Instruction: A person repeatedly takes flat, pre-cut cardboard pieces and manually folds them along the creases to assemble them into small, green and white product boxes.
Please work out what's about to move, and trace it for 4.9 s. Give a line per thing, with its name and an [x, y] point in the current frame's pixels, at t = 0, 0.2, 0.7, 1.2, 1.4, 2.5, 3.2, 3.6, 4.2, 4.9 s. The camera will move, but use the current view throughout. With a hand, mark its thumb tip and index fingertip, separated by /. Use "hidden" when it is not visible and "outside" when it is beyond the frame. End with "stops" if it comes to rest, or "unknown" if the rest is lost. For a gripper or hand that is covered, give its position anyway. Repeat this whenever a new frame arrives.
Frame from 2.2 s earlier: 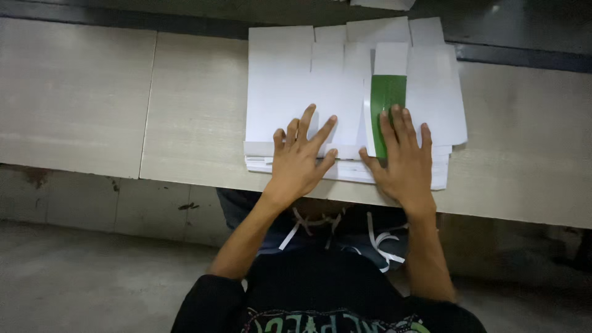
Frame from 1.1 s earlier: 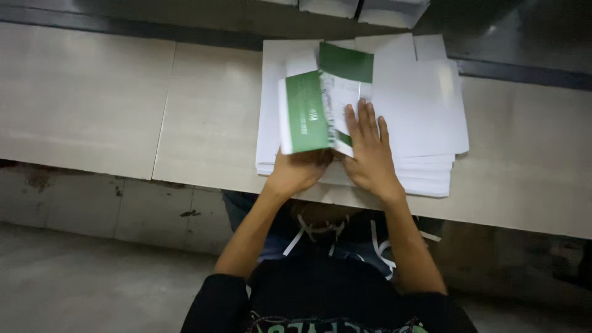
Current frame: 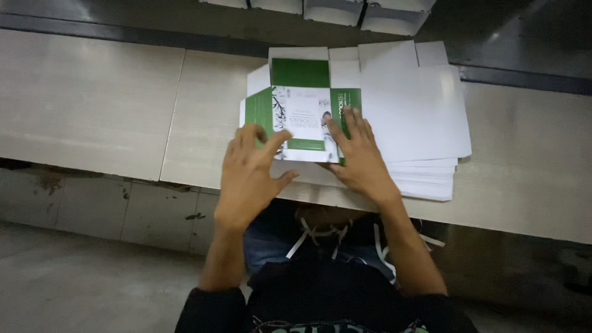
green and white cardboard box: [302, 111] [318, 114] [293, 108] [310, 109] [318, 110] [342, 109] [326, 113] [301, 133] [361, 161] [351, 172]
white tape backing strip: hidden hidden hidden hidden hidden [369, 189] [367, 192] [378, 242] hidden hidden
left hand: [293, 180]/[289, 142] [286, 168]/[312, 133] [310, 151]/[262, 122] [335, 176]/[332, 167] [344, 176]/[337, 167] [359, 185]/[344, 181] [351, 183]/[338, 175] [182, 154]/[194, 153] [336, 104]/[332, 107] [341, 111]/[333, 124]
right hand: [317, 173]/[326, 123] [349, 165]/[357, 126] [330, 199]/[342, 189] [348, 190]/[368, 179] [357, 187]/[379, 180] [359, 192]/[377, 200] [366, 201]/[370, 211] [381, 274]/[372, 247] [415, 142]/[406, 100] [348, 157]/[361, 108]

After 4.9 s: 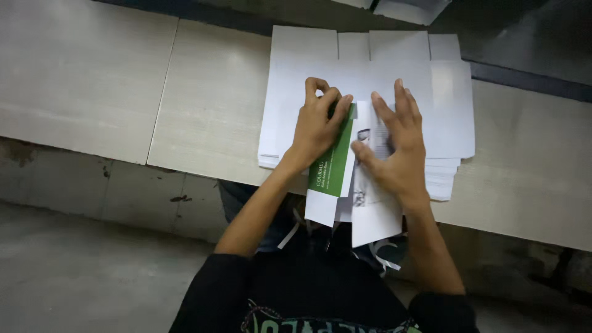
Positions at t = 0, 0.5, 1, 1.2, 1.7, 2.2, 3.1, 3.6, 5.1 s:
green and white cardboard box: [356, 166] [357, 166] [355, 169] [355, 169] [353, 170] [351, 170] [358, 147] [357, 147] [341, 186]
left hand: [351, 102]/[340, 114] [349, 104]/[340, 116] [353, 109]/[339, 115] [353, 108]/[339, 117] [351, 108]/[339, 116] [352, 111]/[340, 117] [341, 118]/[345, 97] [341, 125]/[349, 97] [353, 146]/[362, 82]
right hand: [355, 151]/[374, 100] [368, 139]/[379, 105] [357, 144]/[363, 114] [356, 146]/[362, 116] [353, 147]/[359, 117] [356, 114]/[355, 120] [369, 119]/[364, 97] [361, 123]/[357, 97] [338, 199]/[362, 153]

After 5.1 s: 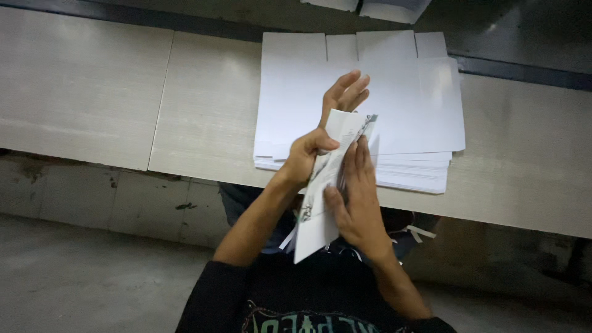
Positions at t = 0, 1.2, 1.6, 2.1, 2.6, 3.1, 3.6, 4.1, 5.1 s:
green and white cardboard box: [331, 180] [372, 165] [404, 143] [387, 148] [383, 118] [390, 135] [385, 129] [380, 130] [367, 128]
left hand: [338, 140]/[345, 79] [298, 100]/[313, 114] [375, 191]/[348, 118] [370, 186]/[343, 157] [374, 177]/[326, 120] [363, 169]/[351, 158] [357, 169]/[361, 150] [358, 175]/[356, 154] [357, 157]/[375, 147]
right hand: [330, 194]/[351, 148] [373, 202]/[376, 178] [378, 190]/[402, 160] [386, 188]/[415, 177] [332, 238]/[388, 204] [441, 175]/[413, 164] [412, 157]/[406, 142] [416, 168]/[413, 141] [375, 168]/[381, 162]

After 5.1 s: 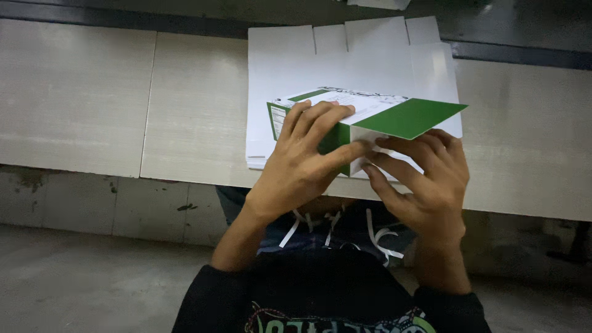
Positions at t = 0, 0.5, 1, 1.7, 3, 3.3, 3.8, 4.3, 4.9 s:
green and white cardboard box: [356, 125] [342, 119] [337, 114] [364, 107] [378, 123] [378, 123] [378, 121] stops
curled white tape backing strip: hidden [362, 153] [367, 154] [489, 155] [511, 173] stops
left hand: [347, 154]/[365, 145] [342, 147]/[359, 142] [346, 141]/[366, 145] [346, 153]/[337, 122] [330, 124]/[323, 97] [334, 122]/[335, 103] [332, 117]/[337, 102] [331, 113]/[335, 99] [329, 113]/[336, 103]
right hand: [366, 165]/[371, 160] [376, 156]/[370, 149] [373, 156]/[373, 160] [517, 169]/[539, 150] [412, 140]/[414, 114] [410, 139]/[413, 112] [410, 137]/[413, 109] [412, 132]/[415, 103] [413, 137]/[422, 103]

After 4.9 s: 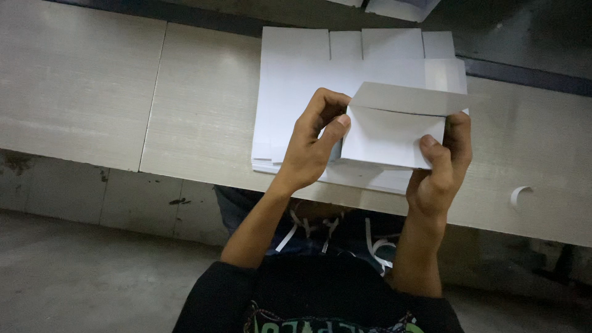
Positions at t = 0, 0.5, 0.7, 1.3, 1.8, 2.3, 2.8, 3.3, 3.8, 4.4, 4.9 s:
green and white cardboard box: [395, 130] [385, 140] [380, 139] [373, 137] [371, 140] [380, 142] [406, 146] [438, 128] [554, 30] [497, 7] [477, 19]
flat green and white cardboard blank: [357, 81] [357, 81] [357, 81] [357, 81] [357, 81] [357, 81] [357, 81] [357, 81] [367, 100] [365, 110] [365, 107]
left hand: [347, 120]/[354, 110] [349, 120]/[358, 112] [347, 118]/[359, 110] [338, 145]/[358, 103] [360, 169]/[357, 103] [356, 162]/[370, 165] [354, 162]/[369, 163] [360, 133]/[372, 117] [378, 166]/[386, 129] [369, 181]/[378, 145] [365, 174]/[373, 145]
right hand: [429, 151]/[440, 118] [391, 191]/[434, 137] [383, 175]/[425, 143] [393, 170]/[389, 139] [392, 172]/[388, 140] [396, 175]/[387, 143] [406, 167]/[395, 163] [423, 171]/[476, 119] [569, 55]/[551, 46] [490, 30]/[493, 33] [487, 25]/[495, 30]

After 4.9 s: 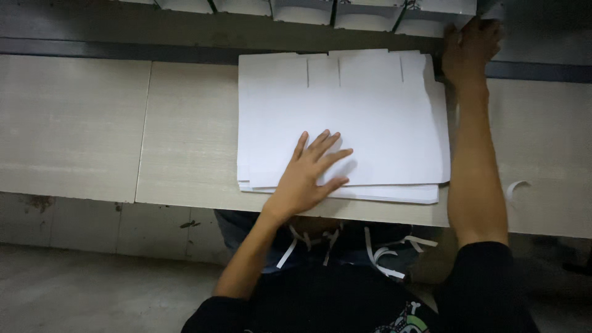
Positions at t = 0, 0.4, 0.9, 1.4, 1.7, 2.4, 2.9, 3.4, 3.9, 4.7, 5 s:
flat green and white cardboard blank: [342, 120] [342, 120] [342, 120] [341, 126] [340, 130] [339, 125] [338, 122] [339, 122] [340, 120] [318, 123] [317, 124]
left hand: [347, 185]/[352, 155] [311, 165]/[309, 137] [303, 185]/[296, 149] [268, 156]/[249, 135] [309, 188]/[296, 153] [320, 184]/[316, 184] [320, 173]/[320, 134] [323, 168]/[312, 134] [327, 181]/[325, 177] [329, 183]/[333, 157] [335, 184]/[333, 149]
right hand: [455, 25]/[466, 28] [465, 38]/[508, 19] [395, 170]/[422, 134] [404, 180]/[443, 153] [364, 202]/[388, 170] [369, 186]/[374, 190] [360, 173]/[362, 141] [305, 203]/[319, 148] [429, 182]/[460, 145] [367, 181]/[394, 139] [355, 182]/[378, 144]

